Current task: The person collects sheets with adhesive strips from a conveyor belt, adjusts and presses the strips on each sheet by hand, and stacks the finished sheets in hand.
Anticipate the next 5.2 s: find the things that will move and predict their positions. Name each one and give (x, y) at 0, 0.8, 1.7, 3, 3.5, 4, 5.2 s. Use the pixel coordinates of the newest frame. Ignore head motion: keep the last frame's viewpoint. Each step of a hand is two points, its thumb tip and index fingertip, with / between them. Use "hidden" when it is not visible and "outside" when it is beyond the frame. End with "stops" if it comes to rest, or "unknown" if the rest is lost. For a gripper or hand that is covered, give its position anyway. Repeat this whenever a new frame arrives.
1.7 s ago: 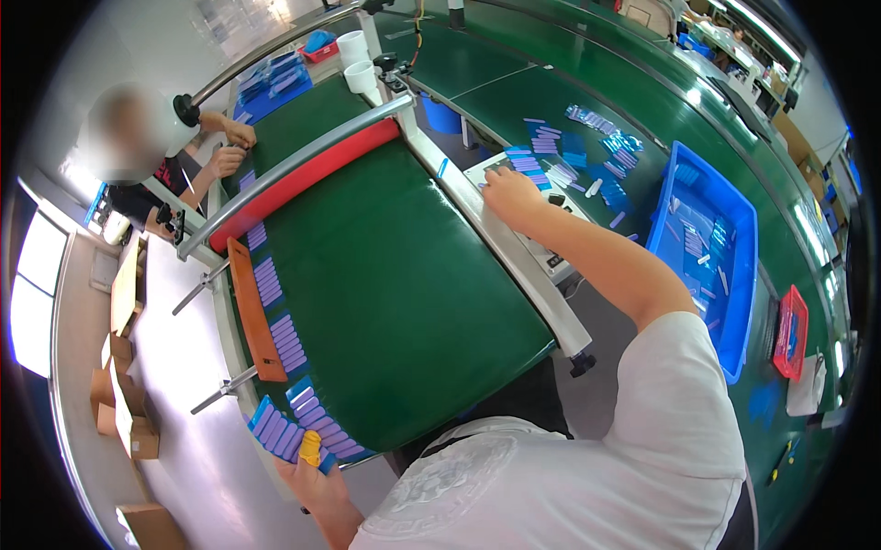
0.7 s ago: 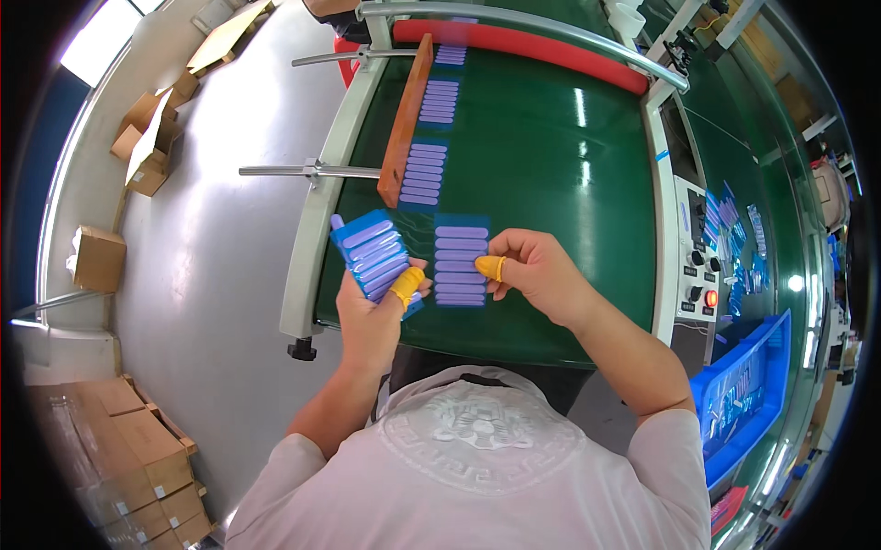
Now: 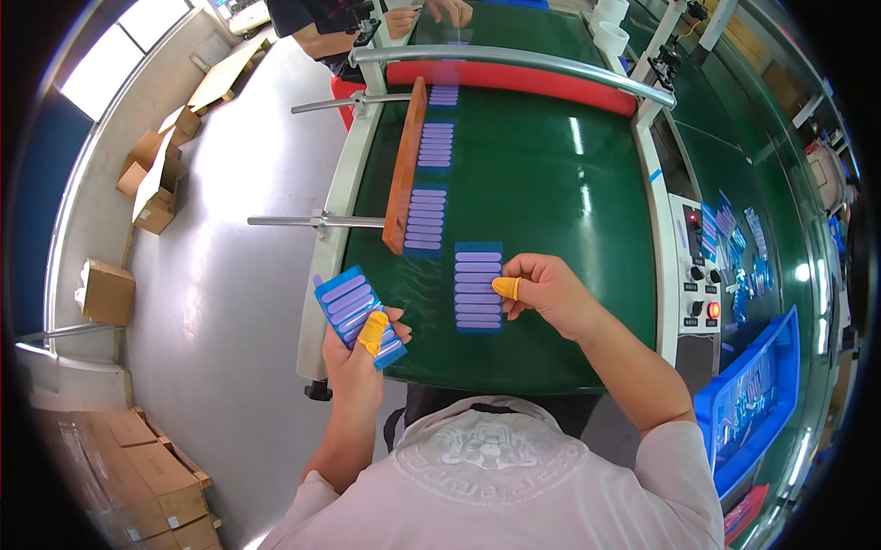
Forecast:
stack of blue sheets with purple strips: (358, 316) (354, 320) (376, 330) (354, 327) (355, 325) (363, 322) (458, 337)
blue sheet with purple strips: (478, 287) (441, 291) (412, 256) (440, 120) stops
blue sheet with purple strips: hidden hidden (370, 329) (421, 280) (422, 261) (431, 175) (431, 175)
single purple adhesive strip: hidden hidden hidden (321, 303) (322, 302) (330, 298) (443, 299)
left hand: (375, 315)/(374, 304) (367, 320)/(371, 310) (360, 327)/(380, 303) (359, 326)/(364, 314) (359, 326)/(364, 314) (369, 322)/(373, 313) (469, 350)/(472, 322)
right hand: (499, 282)/(500, 288) (455, 276)/(455, 277) (443, 242)/(457, 218) (431, 266)/(435, 258) (434, 247)/(450, 226) (441, 446)/(440, 429) (463, 285)/(453, 271)

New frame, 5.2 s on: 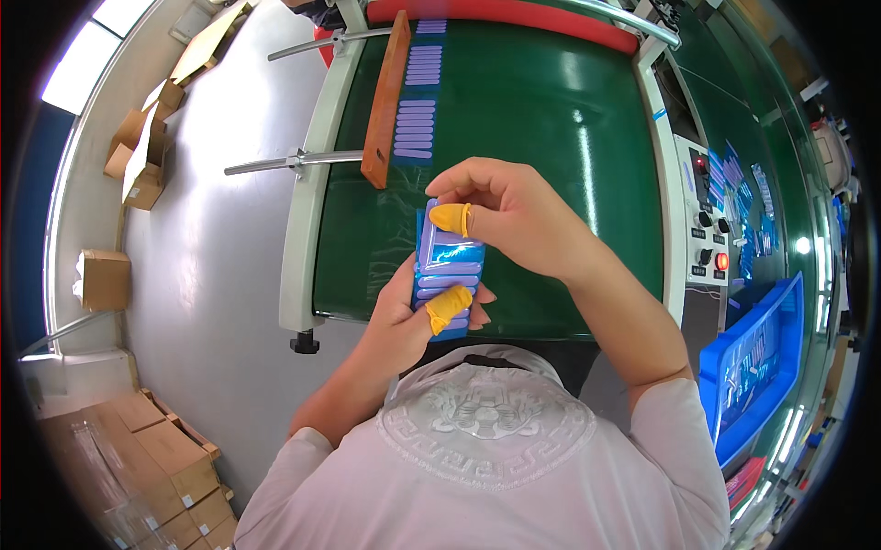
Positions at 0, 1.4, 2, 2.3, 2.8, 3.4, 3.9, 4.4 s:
stack of blue sheets with purple strips: (447, 275) (444, 283) (440, 260) (441, 258) (441, 255) (436, 258) (412, 243) (371, 252)
blue sheet with purple strips: (447, 272) (442, 284) (434, 264) (437, 262) (438, 258) (438, 260) (447, 235) (426, 108)
single purple adhesive strip: (428, 231) (438, 220) (452, 235) (445, 240) (437, 237) hidden hidden hidden
left hand: (459, 289)/(463, 258) (438, 264)/(454, 248) (449, 256)/(452, 235) (451, 254)/(451, 233) (450, 250)/(449, 230) (419, 242)/(437, 229) (407, 230)/(423, 213) (361, 248)/(372, 227)
right hand: (450, 213)/(439, 199) (465, 213)/(459, 207) (492, 233)/(486, 226) (481, 238)/(479, 236) (472, 237)/(482, 235) (467, 242)/(477, 230) (469, 223)/(475, 219) (440, 91)/(448, 94)

